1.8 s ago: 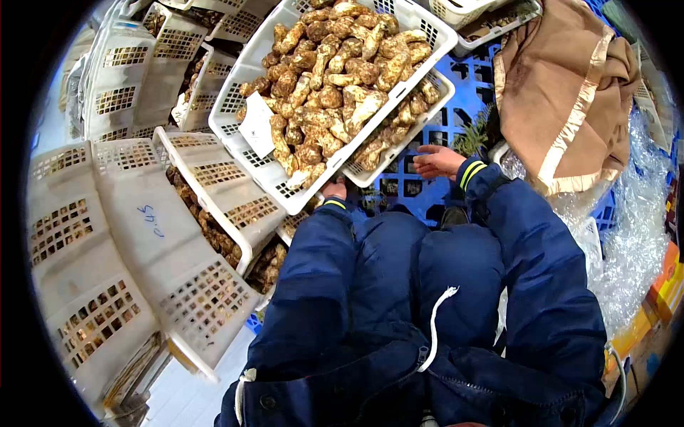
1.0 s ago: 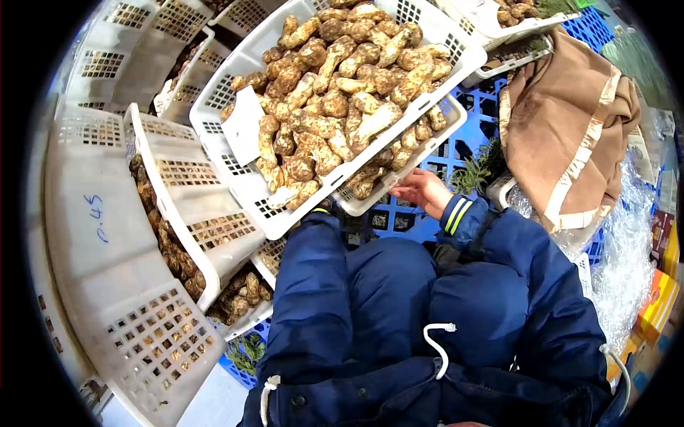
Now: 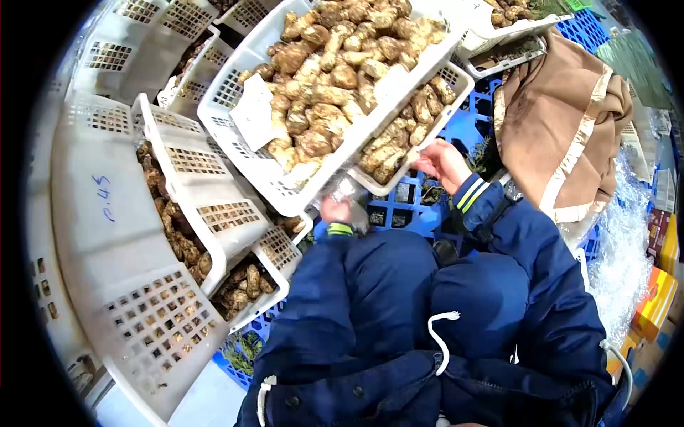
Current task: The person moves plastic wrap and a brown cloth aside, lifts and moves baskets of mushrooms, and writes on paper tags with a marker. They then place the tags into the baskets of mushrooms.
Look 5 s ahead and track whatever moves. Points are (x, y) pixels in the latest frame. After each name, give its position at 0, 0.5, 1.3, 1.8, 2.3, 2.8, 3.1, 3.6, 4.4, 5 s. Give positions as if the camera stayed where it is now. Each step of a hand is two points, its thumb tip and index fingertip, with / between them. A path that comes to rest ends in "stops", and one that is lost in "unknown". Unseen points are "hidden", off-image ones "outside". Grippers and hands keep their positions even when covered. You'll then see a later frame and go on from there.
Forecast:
crumpled clear plastic wrap: (348, 199) (337, 254) (402, 251) (538, 280) (601, 341) (640, 359) (623, 378) (543, 310) (569, 310) (569, 310)
clear plastic wrap sheet: (566, 230) (566, 230) (566, 230) (590, 273) (619, 319) hidden hidden (589, 265) (588, 292) (537, 334)
white basket of mushrooms: (411, 128) (407, 158) (408, 147) stops
left hand: (345, 204)/(341, 196) (340, 304)/(335, 296) (385, 321)/(381, 297) (510, 337)/(497, 313) (481, 409)/(469, 385) (594, 425)/(596, 411) (582, 419)/(580, 410) (581, 301)/(577, 294) (565, 291)/(560, 295) (572, 289)/(566, 293)
right hand: (424, 148)/(421, 147) (398, 175)/(402, 170) (533, 278)/(559, 250) (560, 329)/(560, 326) unknown

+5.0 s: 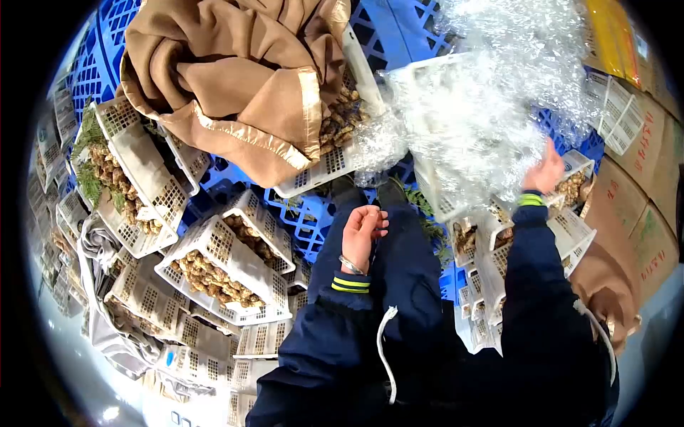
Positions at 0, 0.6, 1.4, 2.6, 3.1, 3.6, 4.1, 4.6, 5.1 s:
clear plastic wrap sheet: (470, 149) (429, 129) (477, 157) outside stops
brown cloth with satin trim: (235, 85) (235, 85) (235, 85) (235, 85) (195, 80) hidden outside stops
left hand: (372, 209)/(377, 208) (366, 208)/(373, 207) (373, 211)/(379, 210) (341, 263)/(348, 259) (286, 330)/(290, 324) (247, 393)/(255, 387) outside/(260, 421) (288, 380)/(290, 378) (213, 379)/(217, 374)
right hand: (537, 161)/(544, 137) (457, 167)/(457, 149) (561, 174)/(573, 162) (369, 178)/(375, 150) (209, 139)/(216, 131) unknown

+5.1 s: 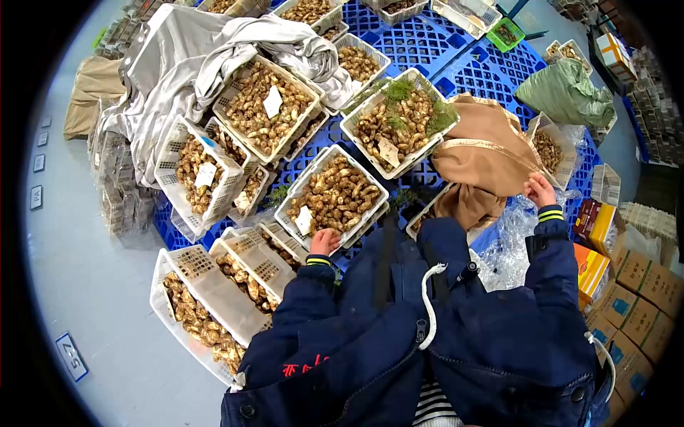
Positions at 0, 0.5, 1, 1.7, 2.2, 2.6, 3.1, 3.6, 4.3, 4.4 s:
left hand: (330, 227)/(334, 229) (321, 218)/(323, 220) (340, 179)/(341, 182) (384, 127)/(385, 129) (409, 102)/(409, 106) (453, 59)/(450, 63) outside/(418, 5) outside outside outside
right hand: (531, 177)/(529, 172) (547, 187)/(547, 182) (559, 197)/(560, 194) (569, 129)/(567, 127) (580, 167)/(580, 164) (576, 147)/(575, 147) (540, 19)/(537, 18) outside outside outside

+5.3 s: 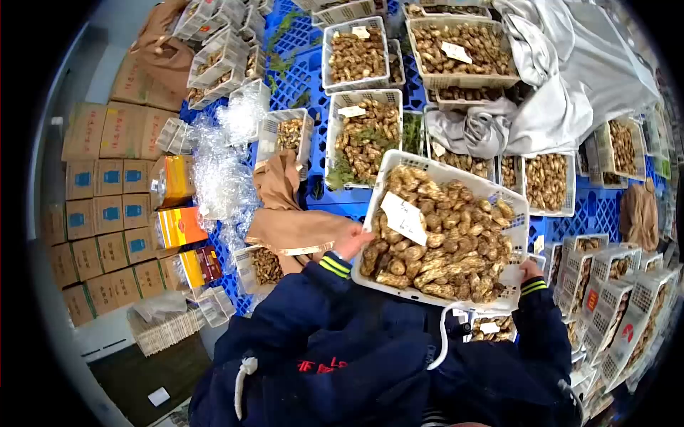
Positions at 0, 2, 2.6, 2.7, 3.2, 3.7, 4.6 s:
white mushroom basket with paper tag: (441, 233) (344, 32) stops
white basket of darker mushrooms: (479, 279) (479, 279) (479, 279) (479, 279) (479, 279) (479, 279) (478, 249)
left hand: (373, 232)/(367, 234) (320, 61)/(323, 62) (375, 125)/(380, 129) (393, 153)/(397, 157) (472, 236)/(470, 236) (495, 232)/(501, 225) (468, 210)/(464, 208)
right hand: (518, 265)/(516, 262) (378, 53)/(374, 56) (391, 182)/(390, 180) (396, 195)/(396, 191) (489, 340)/(490, 336) (476, 300)/(475, 303) (487, 309)/(486, 304)

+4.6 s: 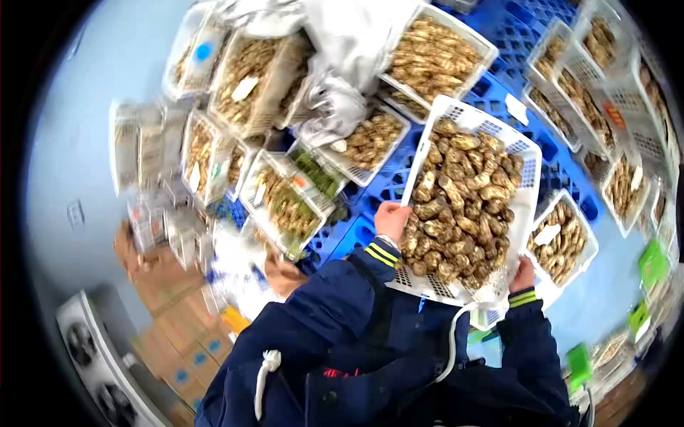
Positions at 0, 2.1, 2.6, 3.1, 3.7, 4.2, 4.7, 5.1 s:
white basket of darker mushrooms: (466, 203) (347, 202) stops
mushroom: hidden hidden hidden (262, 99) (273, 118) (274, 103) (267, 112) (260, 87)
left hand: (407, 205)/(401, 206) (365, 253)/(375, 253) stops
right hand: (520, 255)/(516, 251) (302, 105)/(302, 97) (268, 86)/(266, 80) (262, 106)/(252, 103) (278, 123)/(275, 116) (276, 106)/(278, 98) (272, 111)/(273, 104) (259, 94)/(266, 80)

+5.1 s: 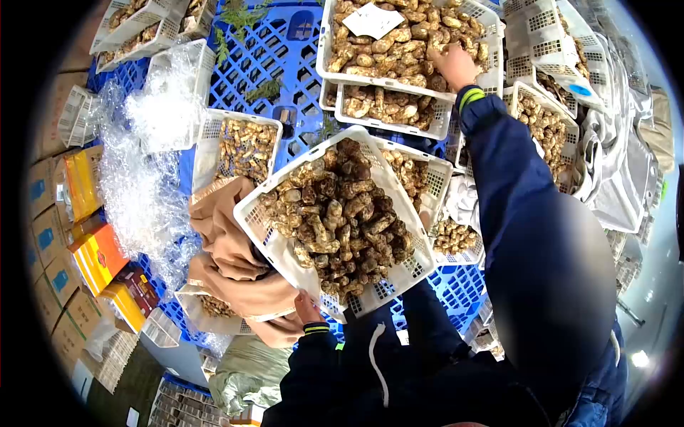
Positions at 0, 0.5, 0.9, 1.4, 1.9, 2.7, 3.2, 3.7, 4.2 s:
white basket of darker mushrooms: (336, 222) (333, 221) (335, 222) (337, 222) (335, 230) (361, 252) (453, 53) (445, 37) (444, 41)
mushroom: (436, 48) (407, 65) hidden hidden hidden hidden hidden hidden hidden
left hand: (302, 287)/(307, 291) (301, 287)/(305, 290) (300, 286)/(306, 290) (301, 286)/(307, 286) (302, 287)/(306, 286) (285, 308)/(296, 295) (338, 57)/(323, 45) (358, 82)/(350, 80) (353, 80)/(346, 78)
right hand: (428, 50)/(445, 52) (412, 81)/(415, 78) (423, 93)/(424, 81) (422, 107)/(421, 106) (395, 215)/(395, 222) (464, 222)/(453, 228) (542, 88)/(527, 89) (528, 57)/(517, 65) (531, 92)/(524, 98)

